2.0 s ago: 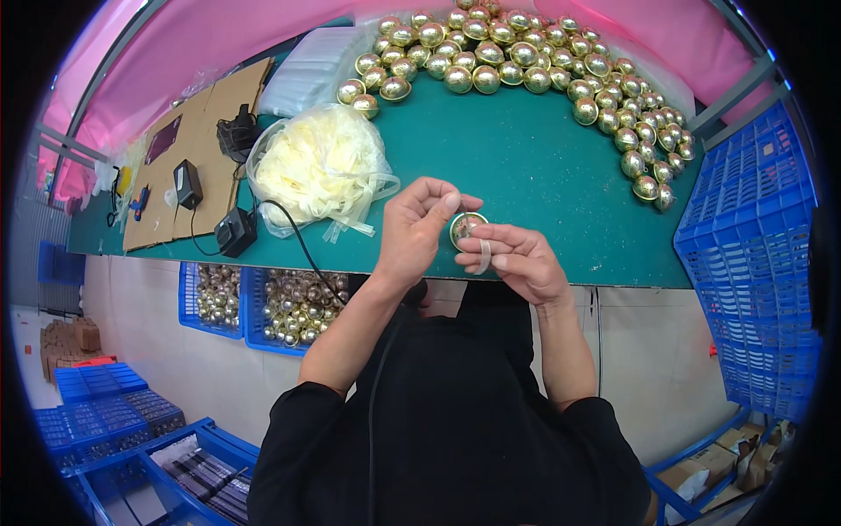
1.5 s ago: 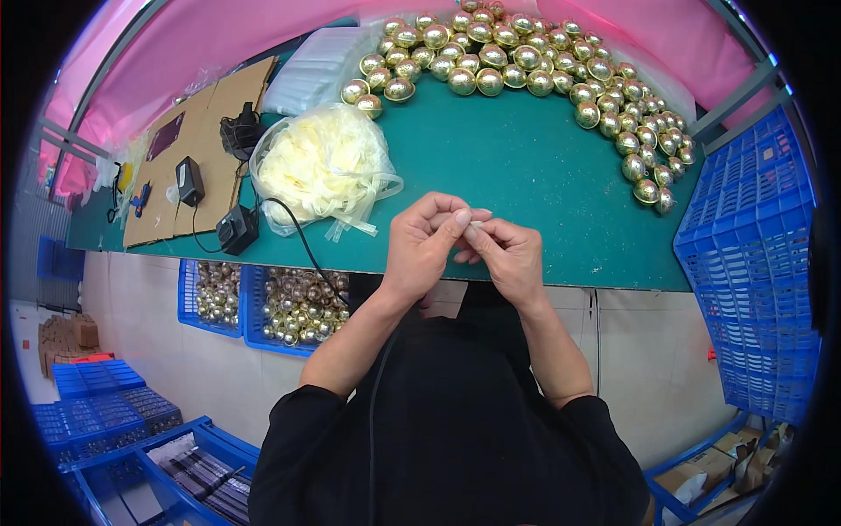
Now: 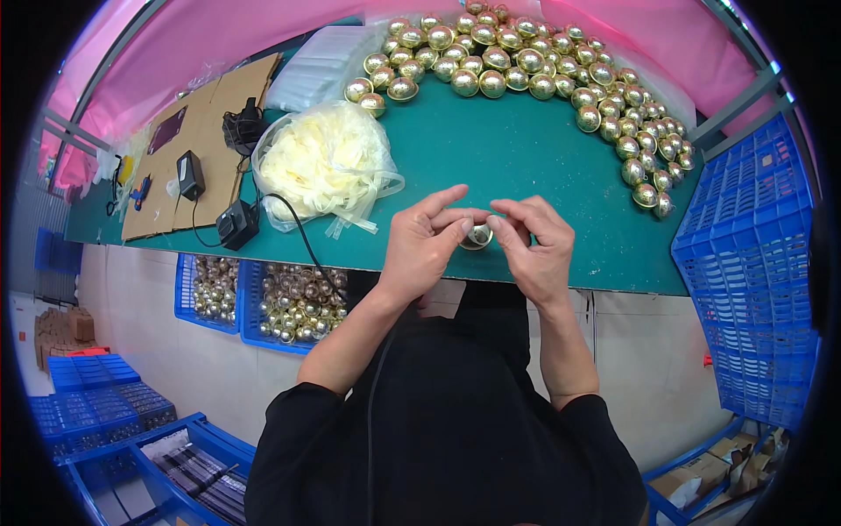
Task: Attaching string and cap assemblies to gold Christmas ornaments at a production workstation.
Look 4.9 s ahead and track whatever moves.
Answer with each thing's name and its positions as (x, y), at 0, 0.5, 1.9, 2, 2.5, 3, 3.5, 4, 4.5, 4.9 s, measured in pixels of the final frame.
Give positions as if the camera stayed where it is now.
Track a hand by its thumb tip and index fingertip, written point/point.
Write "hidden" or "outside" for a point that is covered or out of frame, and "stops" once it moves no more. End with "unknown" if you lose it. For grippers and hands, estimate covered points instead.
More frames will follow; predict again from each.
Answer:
gold ball ornament: (476, 234) (472, 241) (475, 270) (467, 267) (476, 244) (472, 242) (473, 242) (471, 258) (435, 266) (284, 291)
sheer cream ribbon strip: (478, 224) (488, 212) (481, 239) (477, 236) (475, 224) (478, 221) (479, 221) (491, 222) (445, 219) (260, 254)
left hand: (480, 218)/(475, 188) (500, 225)/(505, 206) (491, 236)/(495, 236) (489, 236)/(491, 235) (484, 225)/(485, 225) (483, 217)/(491, 221) (486, 218)/(492, 222) (493, 228)/(495, 228) (447, 238)/(448, 239) (275, 268)/(279, 269)
right hand: (504, 219)/(507, 207) (510, 201)/(509, 201) (501, 232)/(502, 227) (496, 228)/(496, 221) (495, 226)/(491, 226) (493, 221)/(490, 214) (495, 220)/(493, 217) (514, 209)/(508, 209) (499, 206)/(493, 204) (421, 192)/(423, 177)

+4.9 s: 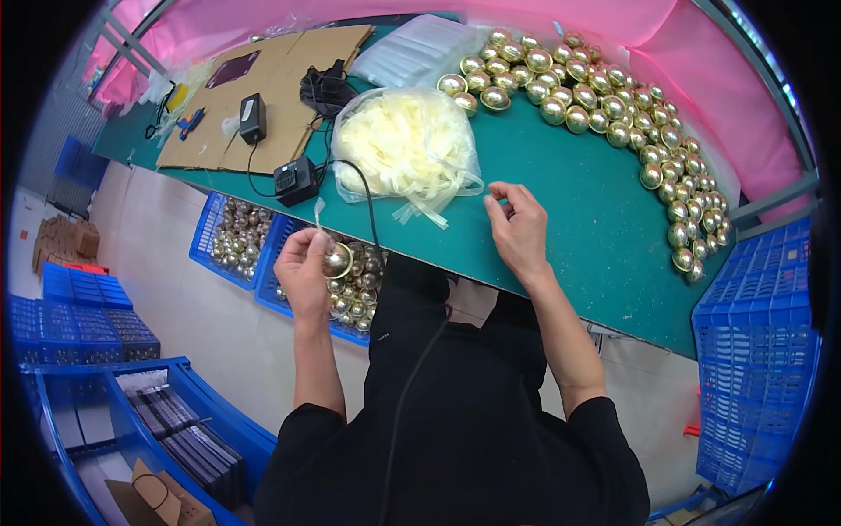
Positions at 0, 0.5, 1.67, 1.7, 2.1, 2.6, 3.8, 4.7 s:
sheer cream ribbon strip: hidden (500, 141) (502, 204) (504, 207) (527, 227) (544, 245) (552, 231) (576, 226)
sheer cream ribbon strip: hidden hidden (503, 175) (505, 177) (512, 197) (521, 200) stops
left hand: (330, 233)/(333, 235) (381, 216)/(381, 206) (470, 209)/(473, 189) (473, 211)/(477, 192) (533, 225)/(534, 201) (518, 214)/(514, 214) (559, 228)/(550, 241) (564, 126)/(571, 103)
right hand: (499, 199)/(504, 186) (529, 131)/(528, 136) (534, 192)/(531, 197) (540, 197)/(537, 203) (542, 229)/(542, 232) (598, 227)/(588, 230) (567, 241)/(567, 237) (587, 232)/(587, 232)

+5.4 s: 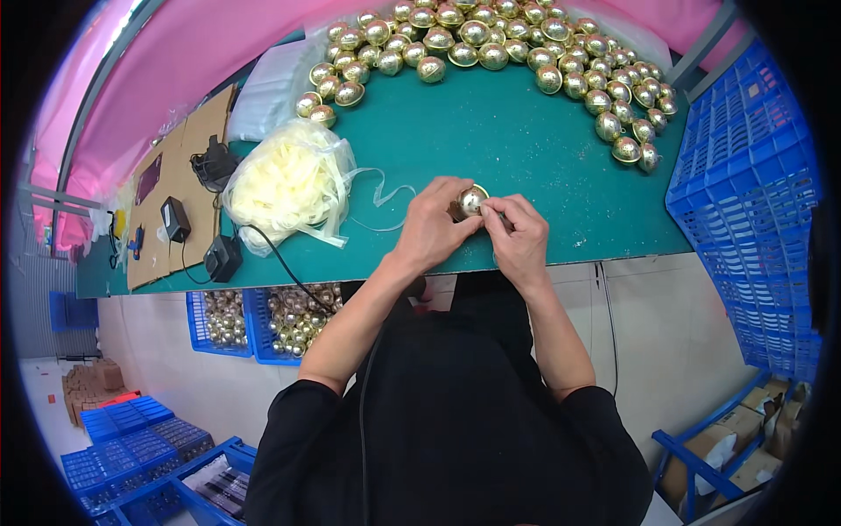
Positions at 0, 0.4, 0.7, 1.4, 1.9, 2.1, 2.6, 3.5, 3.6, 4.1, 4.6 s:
gold ball ornament: (472, 201) (471, 203) (470, 208) (458, 211) (446, 216) (447, 218) (450, 223) (476, 215) (474, 216) (468, 220) (465, 219)
sheer cream ribbon strip: (482, 205) (478, 201) (475, 199) (481, 221) (442, 199) (440, 200) (447, 197) (476, 193) (460, 205) stops
left hand: (489, 215)/(482, 183) (489, 216)/(485, 185) (480, 203)/(482, 197) (447, 170)/(453, 172) (446, 185)/(454, 187) (443, 184)/(451, 185) (424, 201)/(426, 189) (459, 219)/(459, 198) (444, 221)/(441, 205) (462, 200)/(471, 210) (458, 184)/(461, 196)
right hand: (498, 207)/(497, 203) (497, 204)/(494, 196) (494, 204)/(490, 193) (512, 228)/(495, 213) (459, 215)/(449, 218) (454, 211)/(446, 215) (469, 207)/(462, 214) (497, 207)/(494, 201) (495, 211)/(492, 204) (487, 220)/(484, 214) (485, 221)/(481, 216)

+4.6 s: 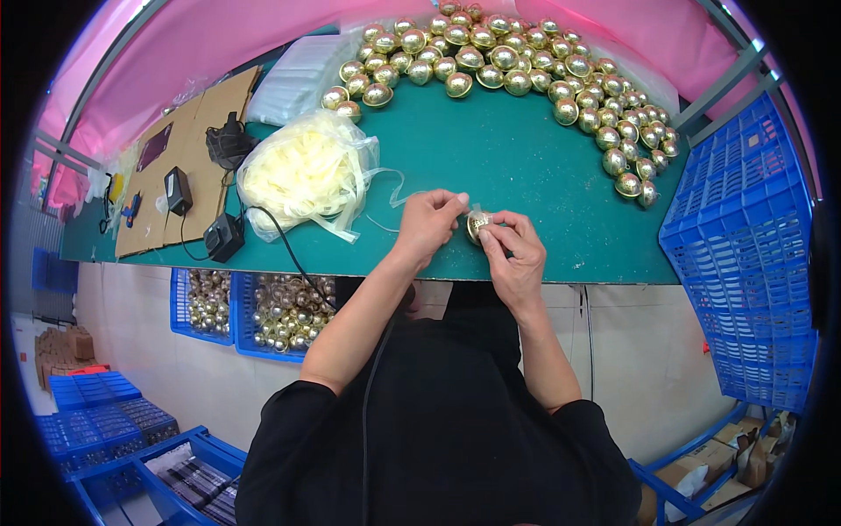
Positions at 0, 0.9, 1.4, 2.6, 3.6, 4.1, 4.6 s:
gold ball ornament: (481, 227) (482, 225) (476, 220) (454, 236) (454, 242) (452, 246) (460, 213)
sheer cream ribbon strip: (473, 209) (470, 204) (485, 198) (464, 199) (472, 200) (469, 201) (477, 191)
left hand: (475, 195)/(476, 207) (470, 199)/(480, 206) (486, 190)/(492, 191) (478, 201)/(489, 200) (482, 203)/(495, 207) (484, 205)/(494, 217) (469, 195)/(475, 186)
right hand: (498, 233)/(495, 227) (501, 227)/(500, 221) (506, 221)/(505, 213) (479, 215)/(473, 215) (510, 186)/(509, 180) (489, 199)/(488, 197) (512, 204)/(500, 209)

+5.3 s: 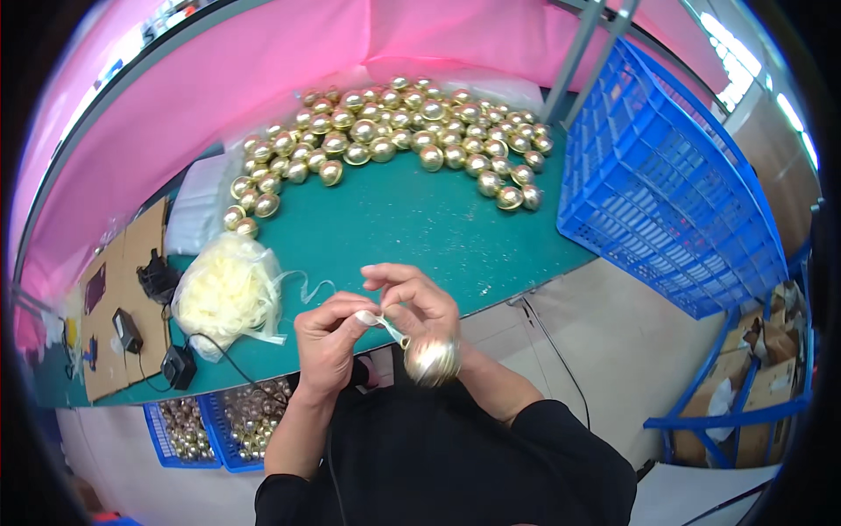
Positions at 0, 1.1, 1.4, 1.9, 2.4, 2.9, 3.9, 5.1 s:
gold ball ornament: (431, 359) (371, 312) (369, 314) (373, 314) (375, 326) (353, 347) hidden hidden
sheer cream ribbon strip: (386, 326) (372, 291) (372, 290) (374, 288) (380, 287) (354, 302) hidden hidden
blue crate of gold ornaments: (250, 426) (250, 426) (250, 426) (250, 426) (250, 426) (250, 426) (270, 414) (288, 439)
left hand: (381, 315)/(384, 308) (378, 288)/(381, 288) (370, 282)/(381, 284) (377, 287)/(385, 281) (382, 293)/(386, 292) (355, 312)/(357, 312) (292, 446)/(285, 459) (323, 480)/(326, 485)
right hand: (393, 309)/(395, 304) (384, 287)/(383, 287) (384, 285)/(382, 288) (387, 285)/(384, 283) (393, 271)/(391, 271) (373, 290)/(366, 280) (343, 327)/(346, 329) (400, 258)/(396, 256)

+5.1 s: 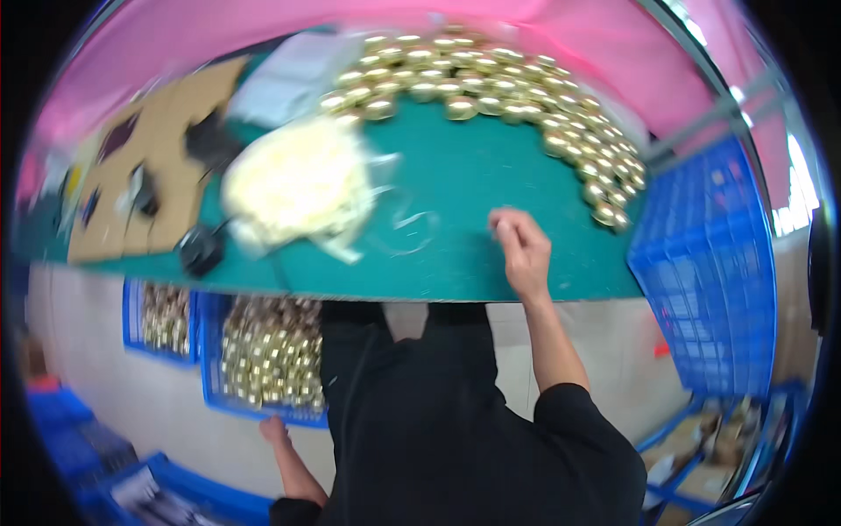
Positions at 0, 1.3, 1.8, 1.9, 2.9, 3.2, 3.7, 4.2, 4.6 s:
blue crate of gold ornaments: (267, 358) (249, 335) stops
gold ball ornament: hidden (569, 157) (492, 138) stops
pile of gold ornaments: (539, 95) (502, 102) (480, 112) (480, 112) (473, 113) (462, 117) (453, 124) (458, 127) (454, 135)
left hand: (288, 411)/(288, 417) (537, 258)/(551, 225) (533, 258)/(544, 224) (535, 259)/(547, 225) (558, 278)/(576, 253) (547, 271)/(566, 249) (545, 264)/(564, 247) stops
right hand: (516, 223)/(508, 218) (592, 140)/(600, 135) (632, 147)/(631, 155) (629, 148)/(629, 155) (598, 168)/(600, 162) (594, 158)/(590, 153) (608, 134)/(603, 135) (613, 131)/(622, 130) (634, 134)/(631, 137)

